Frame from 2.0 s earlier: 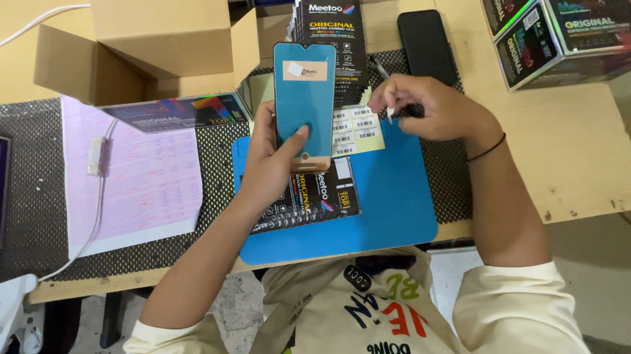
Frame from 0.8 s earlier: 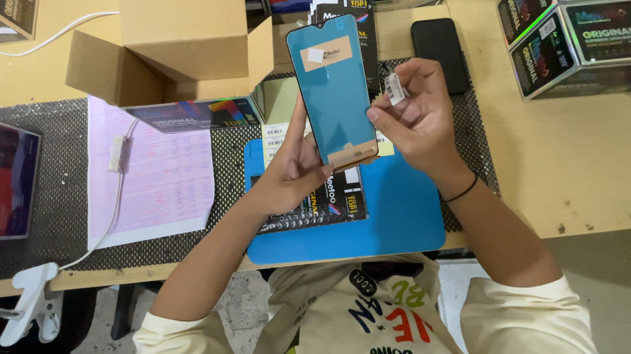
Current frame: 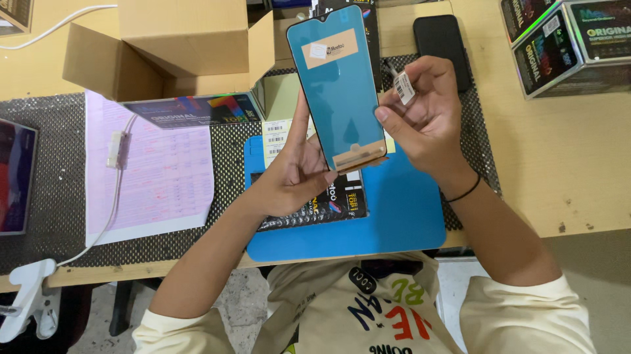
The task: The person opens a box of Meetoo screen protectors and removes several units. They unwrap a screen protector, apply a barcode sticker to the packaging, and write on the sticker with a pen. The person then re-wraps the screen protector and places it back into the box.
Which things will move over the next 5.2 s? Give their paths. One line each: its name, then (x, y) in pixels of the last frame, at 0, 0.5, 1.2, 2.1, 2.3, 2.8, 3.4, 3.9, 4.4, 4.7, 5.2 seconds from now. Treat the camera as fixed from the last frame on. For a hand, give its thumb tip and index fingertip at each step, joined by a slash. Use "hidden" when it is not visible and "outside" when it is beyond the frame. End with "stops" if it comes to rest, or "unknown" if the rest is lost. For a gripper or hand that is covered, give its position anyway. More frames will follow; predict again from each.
phone screen with blue backing film: (336, 89) (337, 88) (339, 86) (317, 77) (316, 76) (318, 78) (321, 81) (317, 84) (321, 91) (340, 97) (351, 112)
white barcode sticker: (404, 88) (405, 88) (404, 87) (374, 97) (369, 98) (378, 89) (364, 98) (359, 107) (359, 103) (377, 99) (376, 113)
left hand: (340, 174)/(303, 86) (341, 173)/(301, 84) (340, 171)/(306, 85) (323, 137)/(282, 75) (322, 135)/(279, 73) (327, 137)/(282, 73) (331, 139)/(275, 69) (327, 137)/(276, 70) (321, 128)/(286, 78) (305, 125)/(307, 87) (328, 138)/(316, 102)
right hand: (380, 110)/(405, 77) (380, 110)/(405, 79) (381, 109)/(404, 78) (348, 138)/(374, 90) (349, 140)/(369, 91) (364, 128)/(380, 80) (354, 140)/(365, 88) (350, 140)/(357, 92) (351, 139)/(361, 97) (350, 134)/(377, 83) (363, 133)/(395, 78)

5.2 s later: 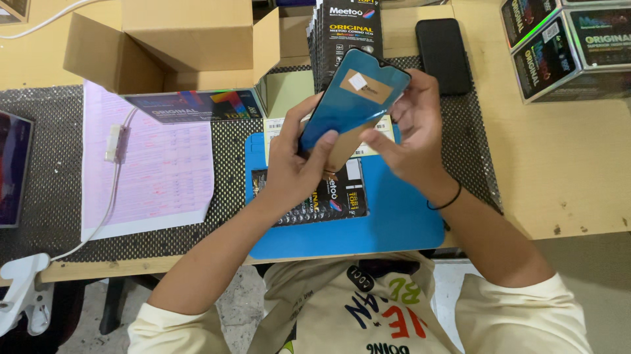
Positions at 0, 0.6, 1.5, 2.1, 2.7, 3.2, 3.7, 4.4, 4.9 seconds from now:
phone screen with blue backing film: (355, 110) (344, 113) (344, 127) (348, 115) (343, 109) (341, 105) (321, 99) (342, 127) (341, 119)
white barcode sticker: (379, 113) (377, 129) (340, 152) (339, 141) (338, 137) (341, 136) (326, 124) (339, 147) (336, 142)
clear pen with black grip: (407, 92) (407, 92) (407, 92) (407, 92) (407, 92) (407, 92) (409, 94) (454, 128) (418, 146)
left hand: (331, 136)/(321, 100) (304, 117)/(312, 108) (319, 126)/(320, 129) (300, 117)/(310, 120) (295, 117)/(303, 119) (299, 125)/(301, 115) (272, 111)/(284, 108) (311, 120)/(312, 133) (297, 118)/(308, 121)
right hand: (367, 132)/(399, 78) (368, 132)/(375, 106) (335, 150)/(355, 103) (337, 138)/(333, 140) (320, 165)/(331, 132) (315, 162)/(337, 128) (422, 113)/(433, 125) (386, 104)/(414, 109) (356, 125)/(373, 140)

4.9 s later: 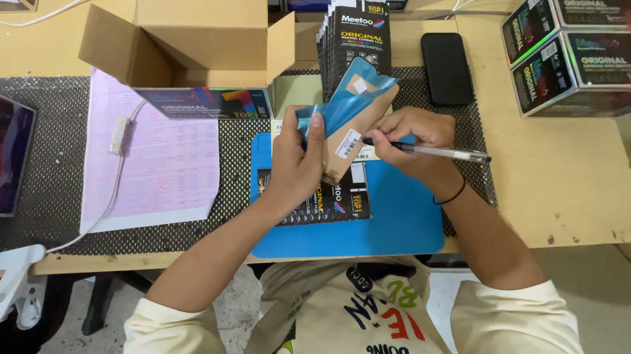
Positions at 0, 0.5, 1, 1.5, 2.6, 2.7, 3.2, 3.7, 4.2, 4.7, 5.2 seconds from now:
phone screen with blue backing film: (354, 121) (354, 123) (353, 121) (354, 122) (354, 121) (353, 121) (353, 121) (351, 116) (361, 112) (393, 92) (389, 85)
white barcode sticker: (348, 144) (349, 146) (349, 145) (348, 146) (348, 144) (348, 145) (347, 144) (350, 139) (362, 136) (393, 118) (382, 116)
clear pen with black grip: (429, 150) (423, 153) (422, 152) (422, 151) (425, 152) (424, 154) (422, 155) (426, 84) (420, 91) hidden hidden
left hand: (312, 118)/(322, 122) (315, 120)/(325, 125) (314, 121)/(323, 126) (315, 122)/(324, 125) (313, 123)/(323, 125) (313, 123)/(323, 124) (311, 121)/(320, 122) (314, 118)/(320, 118) (338, 131)/(333, 112) (348, 164)/(356, 104) (349, 138)/(348, 113)
right hand: (368, 128)/(384, 143) (364, 129)/(385, 148) (365, 125)/(386, 145) (368, 124)/(386, 147) (368, 126)/(387, 145) (369, 125)/(387, 145) (372, 123)/(391, 146) (419, 100)/(431, 83) (385, 103)/(374, 115) (428, 80)/(408, 86) (383, 126)/(408, 57)

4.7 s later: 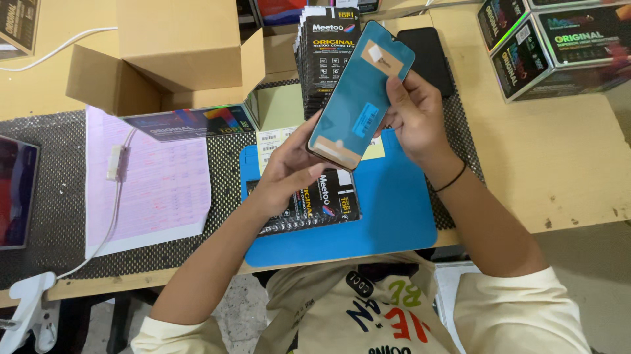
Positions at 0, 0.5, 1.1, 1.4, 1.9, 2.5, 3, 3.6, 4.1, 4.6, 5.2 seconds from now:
phone screen with blue backing film: (361, 95) (357, 88) (371, 88) (375, 83) (381, 79) (375, 75) (357, 87) (358, 91) (354, 91) (338, 113) (322, 92)
white barcode sticker: (365, 120) (355, 119) (373, 116) (378, 111) (376, 112) (371, 104) (361, 113) (358, 122) (360, 109) (341, 121) hidden
left hand: (323, 170)/(327, 110) (324, 144)/(322, 120) (343, 168)/(350, 165) (335, 161)/(352, 161) (334, 159)/(343, 152) (332, 156)/(336, 147) (340, 156)/(341, 157) (337, 154)/(332, 168) (335, 153)/(283, 126) (322, 146)/(327, 147) (275, 115)/(276, 111)
right hand: (394, 80)/(378, 87) (357, 129)/(372, 60) (375, 118)/(384, 63) (378, 113)/(384, 65) (375, 115)/(388, 68) (372, 109)/(387, 60) (363, 117)/(368, 78) (360, 126)/(366, 81) (360, 111)/(363, 90) (348, 119)/(341, 108) (383, 84)/(386, 72)

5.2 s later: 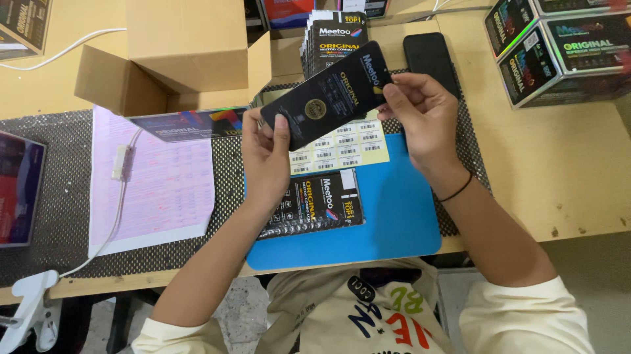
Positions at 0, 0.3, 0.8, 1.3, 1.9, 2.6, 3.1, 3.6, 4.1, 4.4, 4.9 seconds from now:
phone screen with blue backing film: (327, 96) (345, 98) (342, 90) (316, 67) (304, 63) (309, 64) (318, 71) (334, 72) (327, 69) (330, 91) (352, 142)
left hand: (280, 119)/(281, 114) (316, 139)/(303, 113) (327, 147)/(318, 116) (303, 138)/(285, 107) (300, 139)/(278, 100) (303, 140)/(285, 112) (311, 144)/(287, 97) (315, 144)/(297, 106) (314, 141)/(296, 106) (311, 136)/(308, 109) (322, 148)/(331, 141)
right hand: (390, 90)/(392, 77) (408, 74)/(407, 72) (345, 149)/(347, 150) (390, 182)/(399, 173) (433, 146)/(431, 137) (433, 149)/(430, 139) (439, 118)/(435, 115) (427, 133)/(433, 132) (411, 108)/(420, 116) (415, 82)/(419, 89) (420, 83)/(418, 88)

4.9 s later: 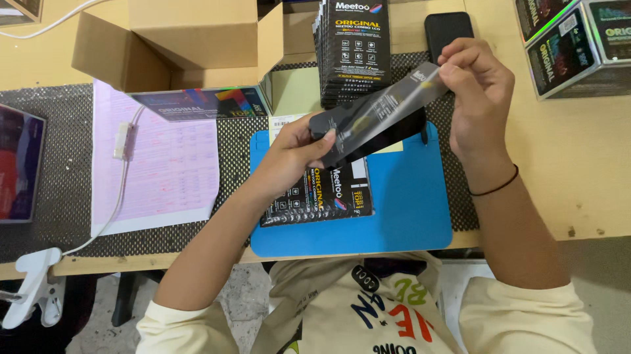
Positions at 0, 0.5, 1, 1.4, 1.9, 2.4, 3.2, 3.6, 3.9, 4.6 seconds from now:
phone screen with blue backing film: (367, 130) (367, 106) (339, 86) (343, 82) (344, 91) (358, 90) (380, 128) (394, 96) (412, 64) (408, 56)
white barcode sticker: hidden hidden hidden hidden hidden hidden (382, 151) (398, 117) (411, 86) (399, 88)
black Meetoo packaging sleeve: (314, 193) (314, 193) (314, 193) (314, 193) (314, 193) (314, 193) (314, 193) (314, 193) (318, 191) (302, 138)
left hand: (334, 135)/(344, 127) (310, 111)/(325, 102) (289, 103)/(310, 98) (298, 109)/(316, 91) (304, 114)/(322, 93) (298, 111)/(316, 105) (354, 151)/(366, 147) (364, 192)/(350, 127) (354, 216)/(350, 159) (356, 148)/(310, 83)
right hand: (446, 67)/(444, 73) (440, 72)/(441, 80) (455, 50)/(452, 55) (338, 166)/(317, 134) (378, 113)/(371, 64) (410, 77)/(412, 44) (392, 91)/(398, 100) (416, 71)/(432, 30) (440, 50)/(469, 18) (444, 61)/(490, 23)

